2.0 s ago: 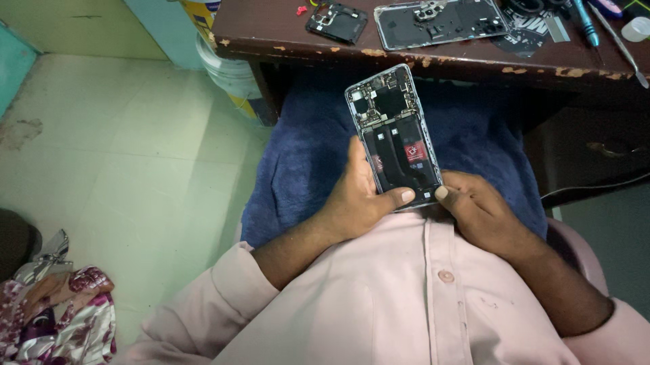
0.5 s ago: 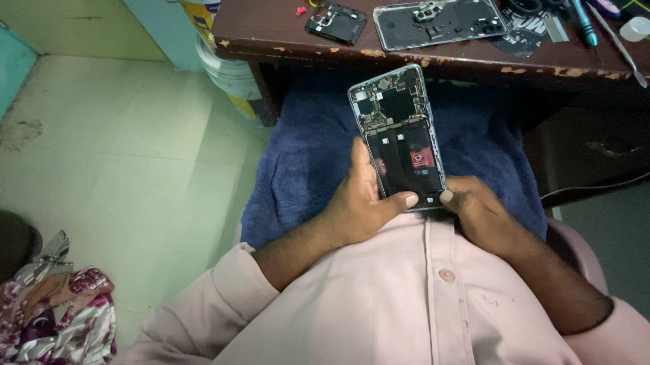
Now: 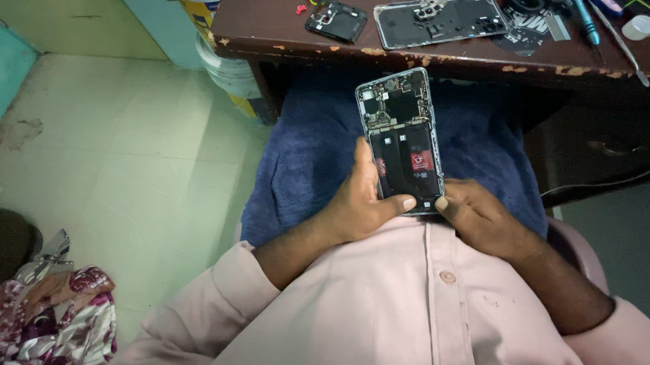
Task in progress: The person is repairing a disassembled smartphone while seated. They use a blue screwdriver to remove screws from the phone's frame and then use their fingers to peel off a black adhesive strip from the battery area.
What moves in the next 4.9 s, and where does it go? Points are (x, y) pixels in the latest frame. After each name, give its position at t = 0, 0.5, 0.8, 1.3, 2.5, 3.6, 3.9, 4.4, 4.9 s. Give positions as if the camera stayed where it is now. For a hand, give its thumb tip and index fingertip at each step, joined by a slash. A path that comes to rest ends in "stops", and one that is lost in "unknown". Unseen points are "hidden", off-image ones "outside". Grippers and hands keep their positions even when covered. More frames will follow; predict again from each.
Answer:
opened smartphone with exposed battery: (401, 141) (390, 132) (387, 132) (390, 138) (400, 138) (409, 133) (439, 119) (435, 126) (428, 129)
left hand: (411, 199)/(392, 129) (401, 185)/(383, 127) (399, 187)/(370, 120) (401, 190)/(384, 133) (410, 190)/(381, 128) (411, 189)/(391, 142) (410, 187)/(414, 170) (407, 189)/(416, 182) (418, 205)/(418, 195)
right hand: (438, 199)/(412, 204) (443, 184)/(426, 182) (439, 194)/(427, 182) (435, 210)/(428, 197) (450, 179)/(443, 178) (435, 187)/(434, 168) (448, 174)/(450, 162) (442, 181)/(443, 166) (447, 175)/(437, 165)

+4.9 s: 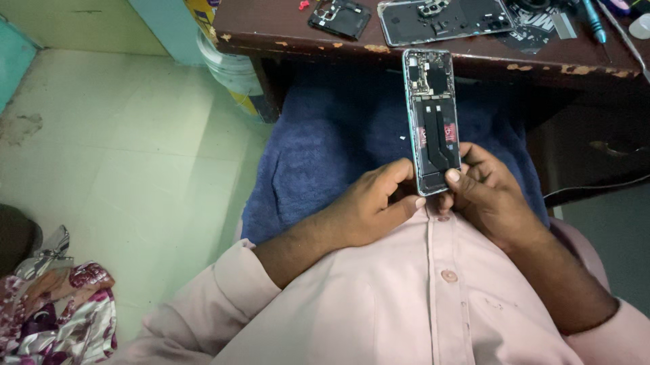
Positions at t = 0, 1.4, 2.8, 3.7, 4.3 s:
opened smartphone with exposed battery: (433, 122) (396, 138) (394, 136) (386, 133) (382, 137)
blue screwdriver: (595, 21) (595, 21) outside outside outside
left hand: (421, 200)/(421, 189) (394, 170)/(410, 152) (393, 165)/(398, 128) (385, 161)/(392, 121) (381, 166)/(380, 126)
right hand: (451, 169)/(441, 158) (557, 52)/(577, 24) outside outside outside

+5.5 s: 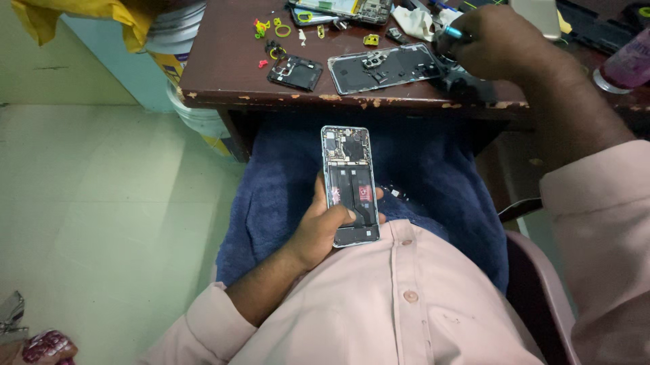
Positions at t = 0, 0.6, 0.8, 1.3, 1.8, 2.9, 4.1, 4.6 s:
blue screwdriver: (461, 35) (488, 6) (525, 11) (504, 38) (411, 57) (442, 235) (398, 254) (398, 256)
right hand: (460, 52)/(446, 44) (471, 17)/(467, 29) outside/(521, 2) (467, 6)/(456, 30) (401, 71)/(405, 52) (408, 222)/(410, 219) (387, 250)/(386, 237) (388, 250)/(381, 234)

